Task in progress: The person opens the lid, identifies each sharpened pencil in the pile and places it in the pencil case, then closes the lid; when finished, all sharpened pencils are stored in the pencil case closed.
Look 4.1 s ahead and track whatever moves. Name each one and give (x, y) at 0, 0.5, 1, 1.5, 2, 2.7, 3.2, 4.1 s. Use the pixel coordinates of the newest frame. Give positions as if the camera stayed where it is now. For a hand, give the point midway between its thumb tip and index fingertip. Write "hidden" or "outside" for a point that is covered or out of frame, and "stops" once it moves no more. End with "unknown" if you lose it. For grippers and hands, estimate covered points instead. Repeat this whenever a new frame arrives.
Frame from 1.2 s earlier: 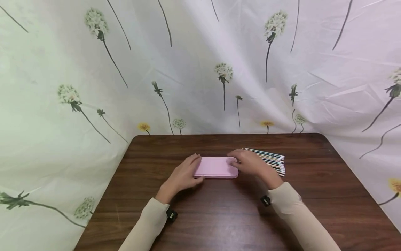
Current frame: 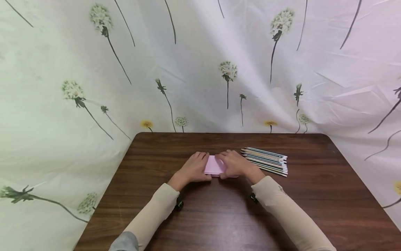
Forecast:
pink pencil case: (216, 166) (215, 165) (215, 165) (215, 164) (214, 158) stops
left hand: (202, 164) (202, 165) (201, 164) (190, 160) (188, 162) stops
right hand: (210, 166) (210, 168) (209, 165) (211, 157) (222, 136) (226, 142) (226, 145) (243, 139)

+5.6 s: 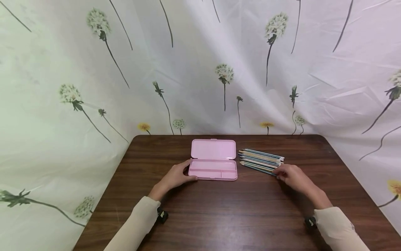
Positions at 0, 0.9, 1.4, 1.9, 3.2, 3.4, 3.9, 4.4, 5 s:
teal striped pencil: (262, 170) (262, 171) (259, 166) (241, 159) (214, 163) (214, 164) (213, 167) stops
right hand: (268, 175) (265, 176) (262, 171) (244, 161) (216, 162) (215, 164) (214, 167) (214, 168) (224, 158)

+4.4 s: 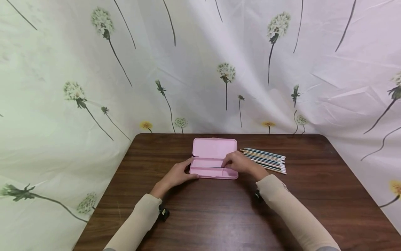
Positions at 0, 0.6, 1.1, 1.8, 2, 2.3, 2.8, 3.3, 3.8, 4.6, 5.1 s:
teal striped pencil: hidden hidden hidden hidden hidden hidden hidden (263, 165) (263, 165) (262, 161) (247, 153)
right hand: (216, 167) (225, 157) (247, 151) (268, 164) (269, 166) (269, 167) (268, 169) (267, 170) (266, 171) (263, 164) (249, 156)

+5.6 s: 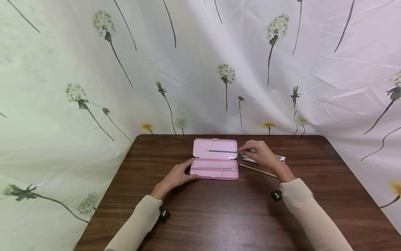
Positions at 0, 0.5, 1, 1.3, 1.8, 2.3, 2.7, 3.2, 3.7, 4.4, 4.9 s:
teal striped pencil: (229, 152) (219, 153) (217, 160) (215, 163) (214, 166) stops
right hand: (232, 152) (223, 153) (218, 159) (217, 161) (215, 167) (215, 166) (223, 156) (244, 147) (264, 150) (270, 163) (269, 167)

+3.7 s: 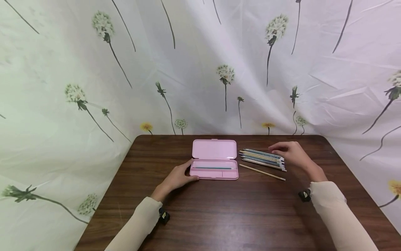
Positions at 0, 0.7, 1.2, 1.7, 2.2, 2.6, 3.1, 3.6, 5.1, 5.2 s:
yellow striped pencil: hidden hidden hidden (262, 163) (263, 164) (262, 164) (260, 157) (241, 151) (216, 164) (215, 165)
right hand: (263, 151) (270, 163) (269, 167) (268, 167) (266, 167) (267, 166) (263, 159) (245, 152) (217, 162) (217, 163)

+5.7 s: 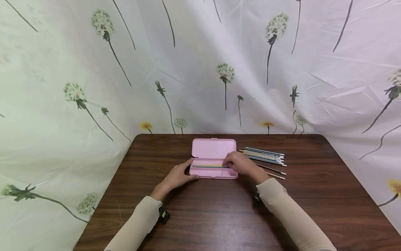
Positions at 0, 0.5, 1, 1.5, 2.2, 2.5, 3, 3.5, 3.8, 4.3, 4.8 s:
light blue striped pencil: hidden hidden hidden hidden hidden (263, 159) (263, 159) (263, 159) (263, 160) (261, 156) (252, 151)
right hand: (217, 164) (218, 162) (230, 151) (246, 147) (265, 152) (267, 158) (266, 160) (264, 162) (264, 162) (263, 159) (254, 152)

